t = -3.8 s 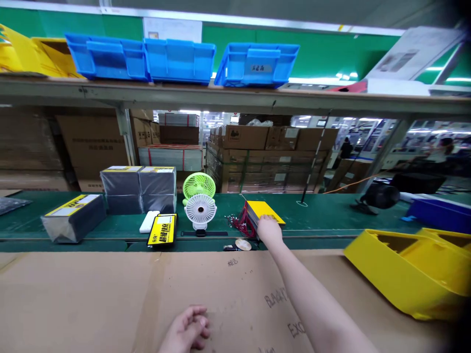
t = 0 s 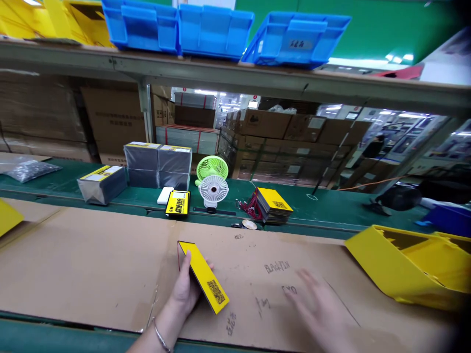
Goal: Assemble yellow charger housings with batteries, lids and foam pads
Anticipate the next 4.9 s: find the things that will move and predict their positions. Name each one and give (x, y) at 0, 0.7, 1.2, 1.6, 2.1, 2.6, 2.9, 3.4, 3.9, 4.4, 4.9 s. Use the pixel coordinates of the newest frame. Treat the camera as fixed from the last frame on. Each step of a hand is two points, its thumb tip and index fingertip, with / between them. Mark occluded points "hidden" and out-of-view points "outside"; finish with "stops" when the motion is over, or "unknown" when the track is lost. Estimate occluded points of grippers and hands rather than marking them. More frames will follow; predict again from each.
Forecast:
yellow charger housing: (7, 217) (7, 217) (7, 217) (97, 240) (190, 264) (220, 285) (228, 298) (228, 298) (243, 301) stops
yellow QR code panel with wire: (202, 277) (220, 265) (217, 260) (220, 259) (260, 246) (271, 222) (221, 224) (222, 232) (219, 246) (221, 248) (222, 249)
left hand: (190, 253)/(202, 254) (126, 234)/(130, 228) unknown
right hand: (274, 295)/(278, 268) (231, 280)/(224, 269) (227, 275)/(222, 266) (229, 275)/(226, 263) (265, 262)/(267, 261) (291, 233)/(290, 221) (242, 226)/(238, 218) (241, 233)/(243, 205) (226, 241)/(227, 241) (210, 249)/(220, 252) (215, 265)/(208, 264)

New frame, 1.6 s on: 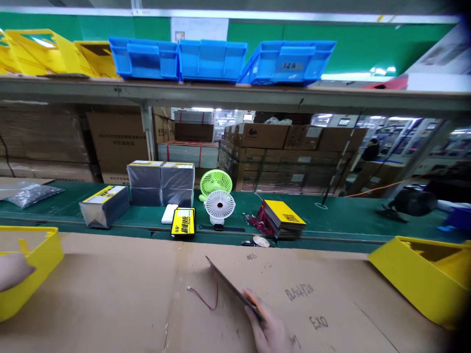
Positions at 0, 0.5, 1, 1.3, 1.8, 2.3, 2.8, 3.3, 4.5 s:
yellow charger housing: (99, 277) (206, 303) (244, 332) (256, 350) (256, 350) outside (275, 352) (275, 352) (254, 312)
yellow QR code panel with wire: (235, 289) (279, 271) (291, 246) (235, 249) (237, 259) (235, 275) (237, 279) (239, 279) (244, 276)
right hand: (248, 310)/(243, 294) (288, 291)/(288, 289) (317, 259)/(311, 244) (260, 252)/(254, 241) (258, 259)/(256, 226) (242, 268)/(242, 268) (225, 281)/(236, 283) (233, 302)/(224, 300) (267, 264)/(263, 249)

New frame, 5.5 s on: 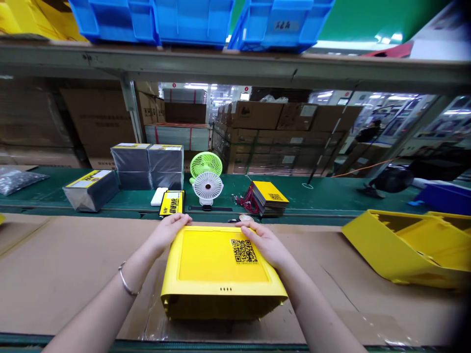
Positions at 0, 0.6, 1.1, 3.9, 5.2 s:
yellow charger housing: (221, 272) (222, 271) (221, 274) (232, 290) (224, 285)
yellow QR code panel with wire: (219, 253) (220, 252) (218, 253) (230, 264) hidden
yellow printed adhesive cover plate: (171, 203) (171, 202) (185, 179) (180, 273) (224, 256)
left hand: (188, 217)/(191, 220) (166, 217)/(170, 211) (156, 188)/(154, 179) (143, 227)/(192, 212) (222, 300)/(218, 241)
right hand: (242, 227)/(235, 227) (239, 235)/(235, 227) (242, 227)/(239, 228) (334, 309)/(360, 291) (268, 279)/(260, 255)

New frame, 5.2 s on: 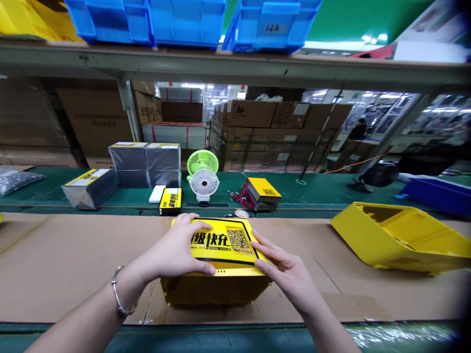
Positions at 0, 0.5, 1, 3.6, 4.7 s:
yellow charger housing: (217, 267) (216, 261) (212, 262) (263, 253) (399, 241)
left hand: (215, 277)/(212, 229) (183, 259)/(185, 222) (217, 265)/(214, 224) unknown
right hand: (256, 261)/(251, 242) (254, 260)/(246, 218) (214, 256)/(208, 226) (239, 291)/(232, 269) (388, 252)/(401, 234)

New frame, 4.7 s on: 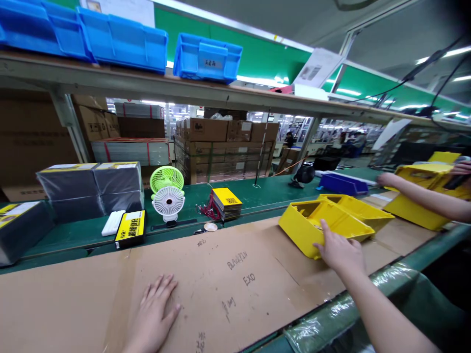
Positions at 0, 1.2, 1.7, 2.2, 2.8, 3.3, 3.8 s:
yellow charger housing: (322, 227) (311, 228) stops
yellow QR code panel with wire: (227, 196) (224, 195) (223, 195) (223, 197) (223, 198) (211, 202) (137, 297)
left hand: (175, 302)/(177, 282) (173, 302)/(177, 281) (173, 302)/(177, 281) (175, 300)/(177, 281) (173, 302)/(177, 281) (174, 301)/(177, 281) (132, 284)/(156, 274)
right hand: (318, 238)/(322, 222) (221, 207)/(226, 205) (218, 207)/(223, 206) (222, 208)/(226, 208) (223, 208)/(223, 206) (217, 205)/(217, 202) (166, 338)/(154, 312)

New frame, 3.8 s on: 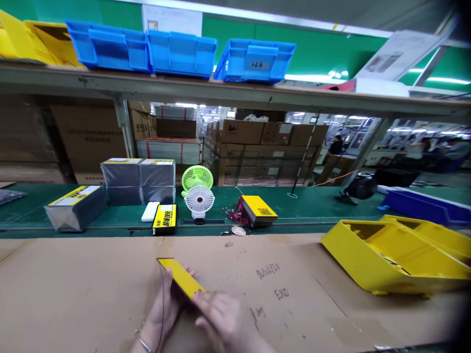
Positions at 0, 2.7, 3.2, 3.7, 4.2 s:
yellow QR code panel with wire: (184, 279) (177, 293) (192, 283) stops
left hand: (172, 269)/(189, 265) (166, 269)/(178, 270) (161, 266)/(171, 266) stops
right hand: (203, 325)/(193, 298) (200, 324)/(188, 294) (206, 282)/(204, 279) stops

